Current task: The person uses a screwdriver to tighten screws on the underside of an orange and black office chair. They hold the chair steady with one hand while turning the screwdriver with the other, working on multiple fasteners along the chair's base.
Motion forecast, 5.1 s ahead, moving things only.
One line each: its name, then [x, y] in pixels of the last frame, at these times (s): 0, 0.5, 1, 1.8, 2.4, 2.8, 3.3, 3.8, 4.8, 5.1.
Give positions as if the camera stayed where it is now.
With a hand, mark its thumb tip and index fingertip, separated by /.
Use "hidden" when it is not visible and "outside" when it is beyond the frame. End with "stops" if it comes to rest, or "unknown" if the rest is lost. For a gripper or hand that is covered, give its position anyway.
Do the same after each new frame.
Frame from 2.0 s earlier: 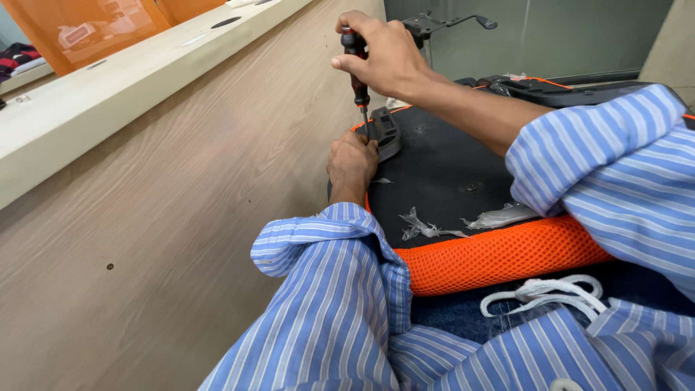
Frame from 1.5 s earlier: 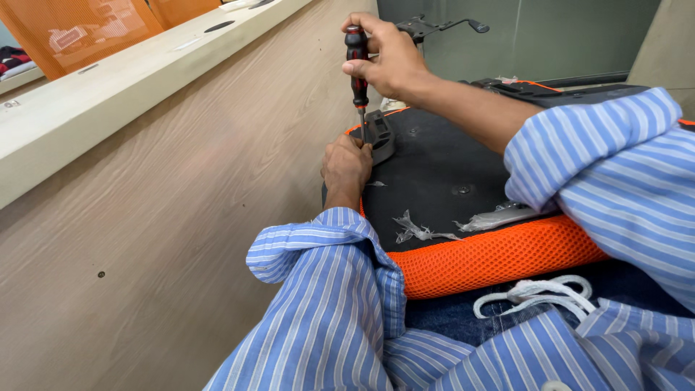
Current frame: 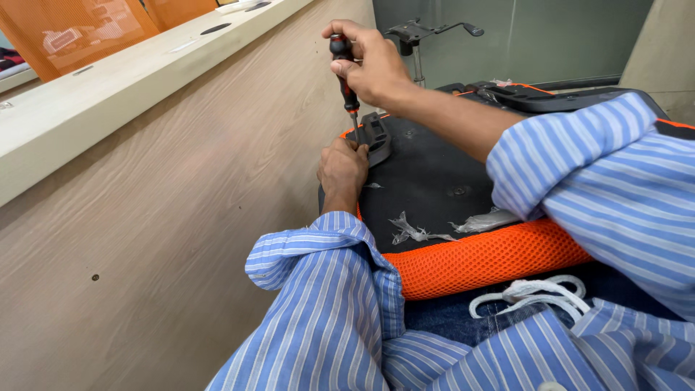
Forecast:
right hand: [334, 68]/[328, 36] [334, 82]/[316, 49] [325, 78]/[327, 38] [342, 77]/[341, 36] [337, 80]/[326, 57] [333, 71]/[338, 40] [339, 73]/[326, 57] [348, 81]/[344, 66] [328, 75]/[365, 68] [347, 57]/[372, 60]

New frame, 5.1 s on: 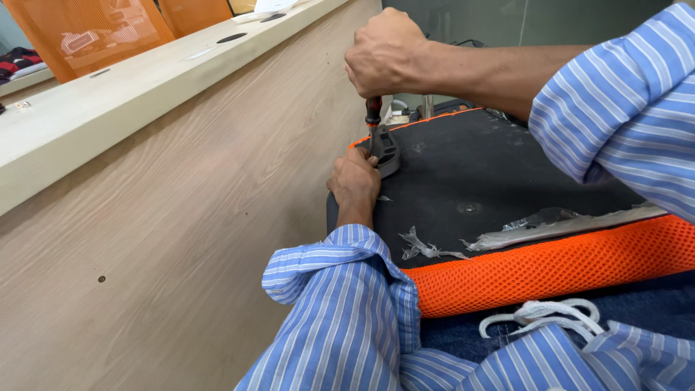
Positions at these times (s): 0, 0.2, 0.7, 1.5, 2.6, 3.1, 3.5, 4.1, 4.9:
red and black screwdriver: [374, 104] [366, 111] [367, 108] [370, 105] [367, 101] [473, 42] [446, 95] [449, 131] [484, 123]
left hand: [373, 158]/[370, 160] [374, 159]/[372, 161] [376, 159]/[375, 161] [377, 158]/[377, 160] [374, 160]/[370, 152] [388, 169]/[364, 156] [389, 171]/[368, 160] [433, 182]/[421, 168] [450, 225]/[438, 217]
right hand: [362, 70]/[387, 73] [347, 83]/[372, 78] [334, 67]/[328, 47] [336, 58]/[350, 75] [343, 104]/[351, 108] [463, 51]/[472, 53] [453, 120]/[455, 111] [456, 126]/[462, 121] [468, 151]/[466, 122]

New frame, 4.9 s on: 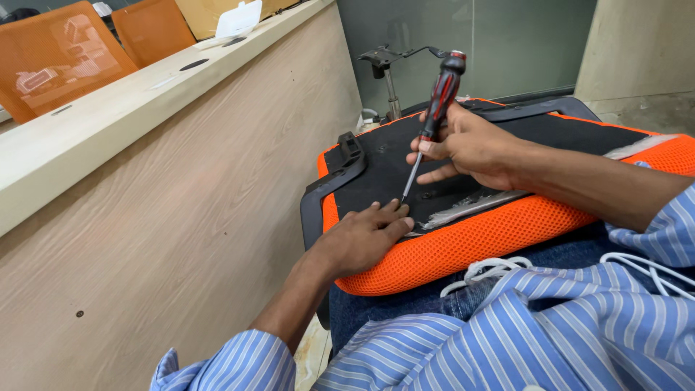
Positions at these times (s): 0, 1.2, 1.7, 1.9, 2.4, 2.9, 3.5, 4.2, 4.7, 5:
red and black screwdriver: [434, 119] [419, 124] [437, 128] [448, 97] [460, 101] [497, 68] [480, 85] [450, 166] stops
left hand: [411, 214]/[402, 209] [375, 241]/[383, 245] [375, 213]/[371, 220] [391, 180]/[379, 205] [376, 143]/[366, 198] [310, 63]/[347, 120] [365, 105]/[385, 163] [419, 176]/[409, 186] [421, 178]/[410, 189] [424, 178]/[412, 192]
right hand: [422, 145]/[419, 120] [405, 164]/[401, 130] [416, 140]/[425, 135] [431, 112]/[437, 114] [466, 52]/[468, 111] outside/[511, 84] [484, 45]/[492, 109] [434, 187]/[458, 184] stops

